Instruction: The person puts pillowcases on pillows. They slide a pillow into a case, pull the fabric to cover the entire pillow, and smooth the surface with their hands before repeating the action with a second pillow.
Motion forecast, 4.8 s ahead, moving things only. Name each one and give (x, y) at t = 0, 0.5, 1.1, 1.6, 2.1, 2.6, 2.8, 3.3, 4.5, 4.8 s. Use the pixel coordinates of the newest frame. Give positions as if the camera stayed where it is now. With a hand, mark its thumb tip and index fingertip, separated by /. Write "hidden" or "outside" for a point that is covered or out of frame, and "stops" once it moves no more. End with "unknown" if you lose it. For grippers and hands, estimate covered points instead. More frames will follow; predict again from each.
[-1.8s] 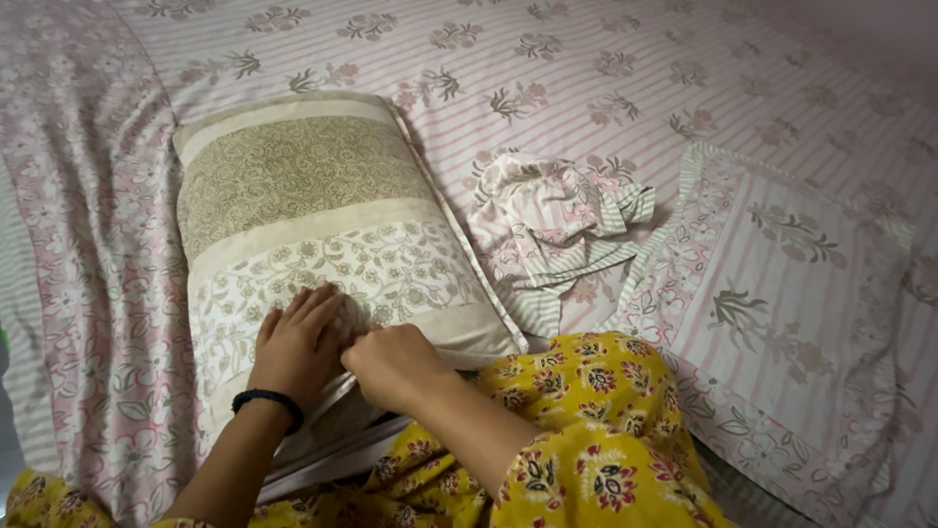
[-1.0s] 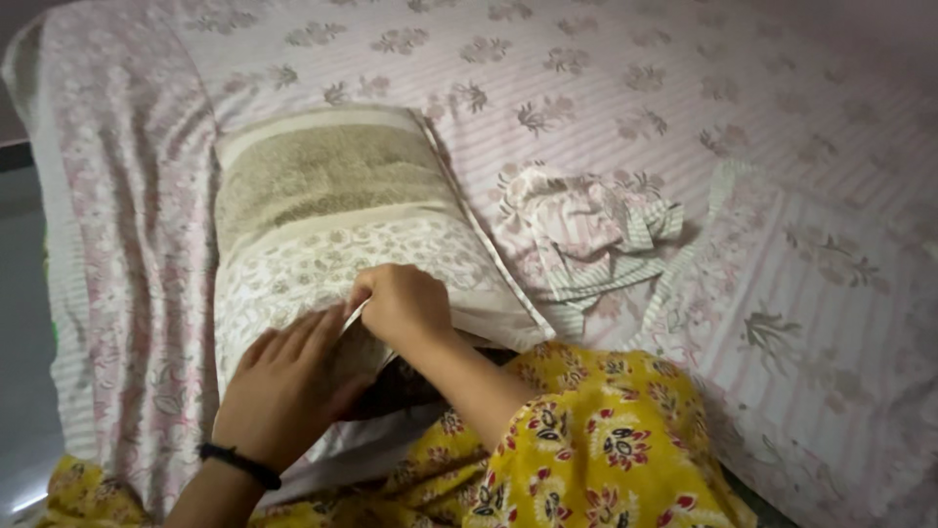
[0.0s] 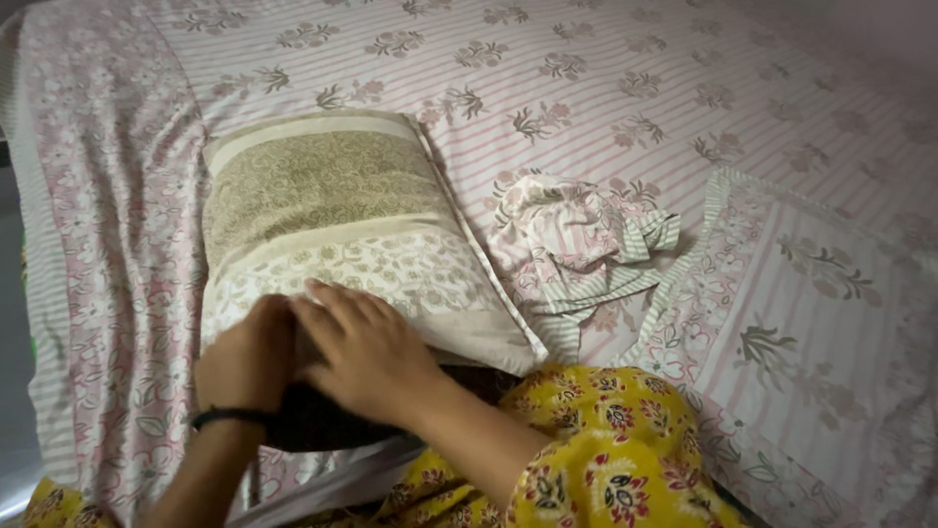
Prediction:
olive and cream patterned pillowcase: (340, 238) (350, 237) (350, 224) (344, 235) (345, 249) (355, 257) (361, 251) (364, 242) (362, 232) (359, 228)
dark brown floral pillow: (337, 422) (337, 422) (337, 422) (337, 422) (337, 422) (337, 422) (337, 422) (337, 422) (497, 344) (494, 338)
left hand: (284, 317)/(287, 311) (285, 289)/(290, 297) (205, 305)/(217, 308) (227, 334)/(227, 336) (348, 331)/(346, 316) (537, 352)/(540, 311) (527, 351)/(542, 309) (523, 320)/(521, 302) (485, 265)/(484, 256) (471, 253)/(468, 245)
right hand: (301, 377)/(299, 302) (299, 462)/(268, 395) (349, 395)/(347, 345) (486, 333)/(511, 297) (498, 362)/(525, 299) (530, 339)/(545, 309) (525, 340)/(546, 306) (533, 353)/(542, 300) (522, 337)/(547, 362) (521, 344)/(547, 371)

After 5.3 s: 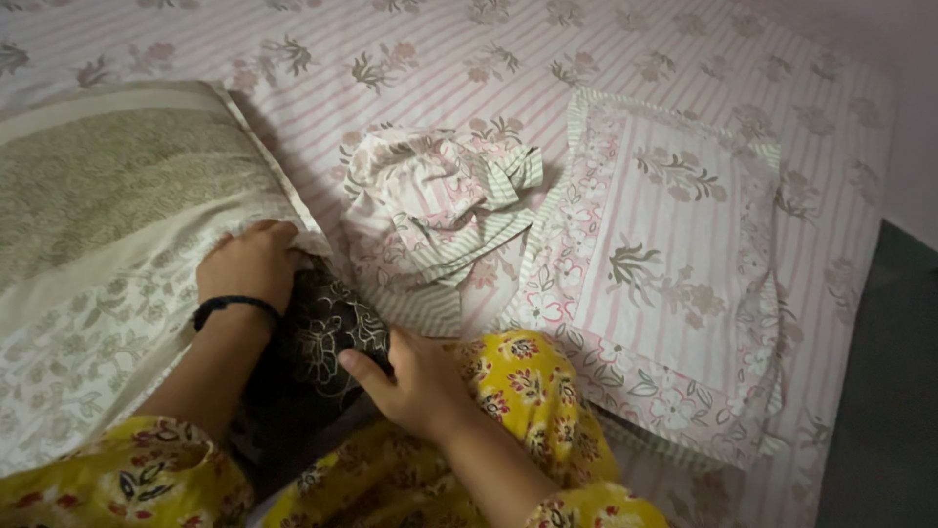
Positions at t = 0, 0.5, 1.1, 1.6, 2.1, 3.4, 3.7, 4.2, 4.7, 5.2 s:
olive and cream patterned pillowcase: (120, 238) (129, 238) (114, 254) (107, 253) (135, 229) (88, 259) (69, 274) (75, 284) (75, 277) (85, 260)
dark brown floral pillow: (308, 352) (325, 360) (325, 384) (317, 385) (322, 339) (247, 426) (219, 439) (204, 451) (206, 449) (180, 447)
left hand: (296, 250)/(295, 239) (315, 269)/(308, 256) (334, 297)/(328, 265) (319, 285)/(328, 258) (292, 242)/(304, 233) (105, 426)/(94, 388) (23, 500)/(4, 453) outside outside outside
right hand: (347, 356)/(372, 337) (348, 326)/(367, 293) (333, 321)/(366, 319) (333, 325)/(362, 338) (337, 327)/(373, 344) (132, 505)/(126, 449) outside/(53, 503) outside outside/(6, 503) outside

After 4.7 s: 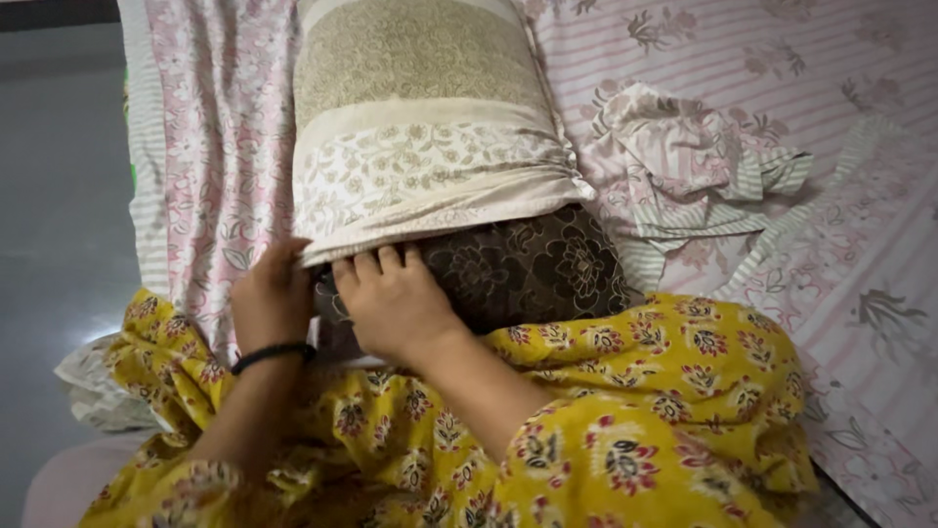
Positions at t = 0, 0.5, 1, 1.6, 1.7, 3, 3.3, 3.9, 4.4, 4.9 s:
olive and cream patterned pillowcase: (425, 114) (425, 106) (431, 87) (436, 88) (441, 84) (474, 95) (474, 95) (482, 100) (468, 90) (457, 86)
dark brown floral pillow: (476, 276) (479, 259) (494, 241) (499, 248) (501, 251) (492, 248) (476, 261) (497, 245) (578, 225) (607, 215)
left hand: (302, 264)/(301, 242) (302, 199)/(295, 199) (313, 158)/(299, 159) (326, 177)/(312, 179) (343, 183)/(329, 170) (578, 246)/(601, 217) (599, 240)/(610, 214) (610, 203)/(612, 184) (594, 173)/(597, 157) (585, 147)/(583, 131)
right hand: (359, 297)/(346, 252) (395, 309)/(363, 240) (434, 301)/(397, 241) (425, 354)/(398, 277) (419, 343)/(398, 278) (605, 232)/(613, 214) (618, 220)/(625, 231) (619, 197)/(615, 215) (636, 184)/(636, 211) (641, 183)/(646, 215)

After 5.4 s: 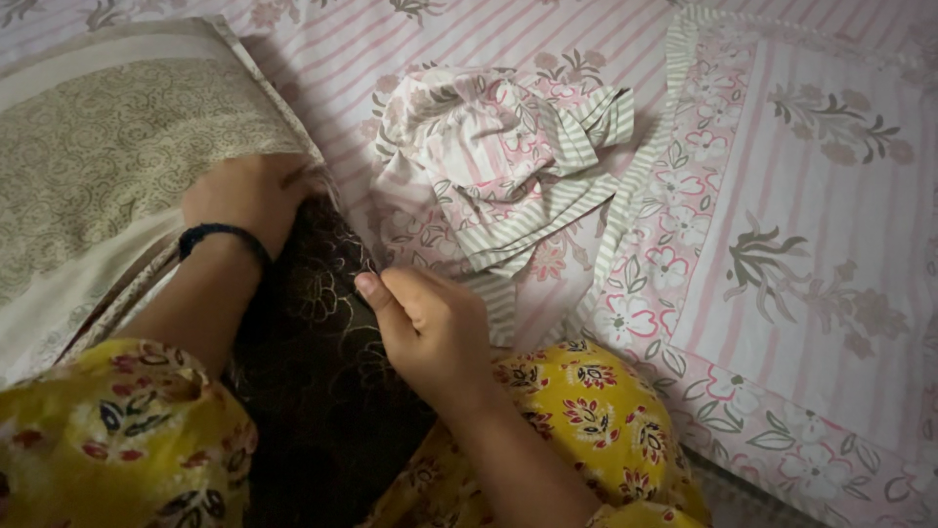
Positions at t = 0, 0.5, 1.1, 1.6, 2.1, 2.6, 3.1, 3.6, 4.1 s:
olive and cream patterned pillowcase: (120, 173) (127, 169) (78, 194) (80, 193) (80, 193) (80, 193) (91, 188) (91, 187) (58, 203)
dark brown floral pillow: (300, 367) (298, 356) (217, 409) (178, 439) (147, 503) (147, 503) (147, 503) (147, 503) (139, 504)
left hand: (316, 181)/(307, 169) (314, 184)/(297, 169) (284, 232)/(276, 192) (169, 376)/(135, 305) (94, 434)/(61, 362) outside outside outside outside
right hand: (362, 279)/(399, 308) (367, 277)/(400, 308) (378, 264)/(402, 304) (374, 277)/(396, 279) (228, 390)/(236, 318) outside/(11, 445) outside outside outside

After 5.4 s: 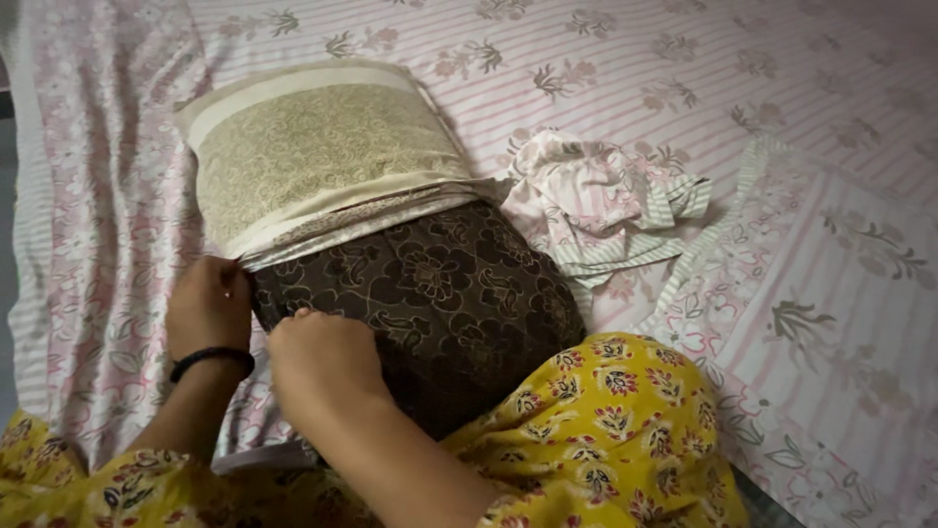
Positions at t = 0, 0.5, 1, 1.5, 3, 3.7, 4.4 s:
olive and cream patterned pillowcase: (325, 158) (318, 160) (318, 161) (340, 156) (369, 165) (364, 156) (357, 152)
dark brown floral pillow: (418, 308) (418, 313) (412, 314) (420, 318) (444, 304) (473, 287) (488, 275)
left hand: (240, 276)/(233, 274) (233, 267)/(228, 269) (234, 272)/(229, 274) (361, 264)/(364, 239) (488, 224)/(491, 202) (479, 176)/(470, 174) (449, 160)/(447, 153)
right hand: (301, 363)/(299, 369) (310, 375)/(307, 374) (341, 368)/(316, 358) (370, 316)/(371, 278) (513, 231)/(522, 243) (517, 231)/(524, 230) (520, 236)/(524, 227)

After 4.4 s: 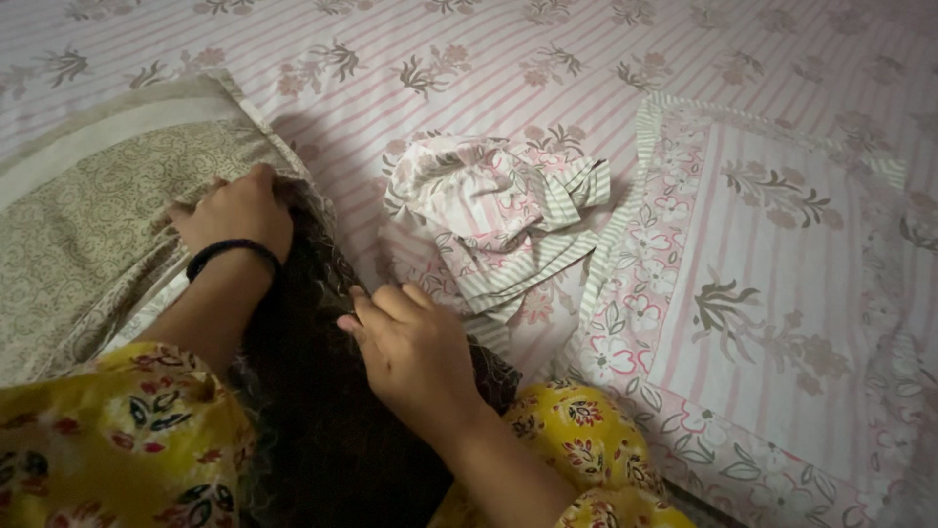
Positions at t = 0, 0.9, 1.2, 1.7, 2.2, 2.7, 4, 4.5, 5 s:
olive and cream patterned pillowcase: (120, 217) (121, 206) (128, 201) (121, 193) (71, 226) (48, 237) (45, 236) (49, 242) (53, 218)
dark brown floral pillow: (308, 389) (309, 383) (315, 376) (303, 360) (261, 384) (286, 399) (273, 424) (256, 430) (230, 431)
left hand: (269, 199)/(270, 187) (323, 218)/(319, 190) (316, 197)/(316, 172) (309, 193)/(289, 159) (183, 279)/(171, 238) (90, 347)/(63, 303) outside outside outside
right hand: (342, 323)/(352, 301) (351, 331)/(361, 303) (353, 334)/(363, 308) (356, 332)/(365, 303) (331, 337)/(371, 281) outside/(134, 422) (25, 527)/(60, 426) (40, 521)/(60, 467) outside/(42, 464)

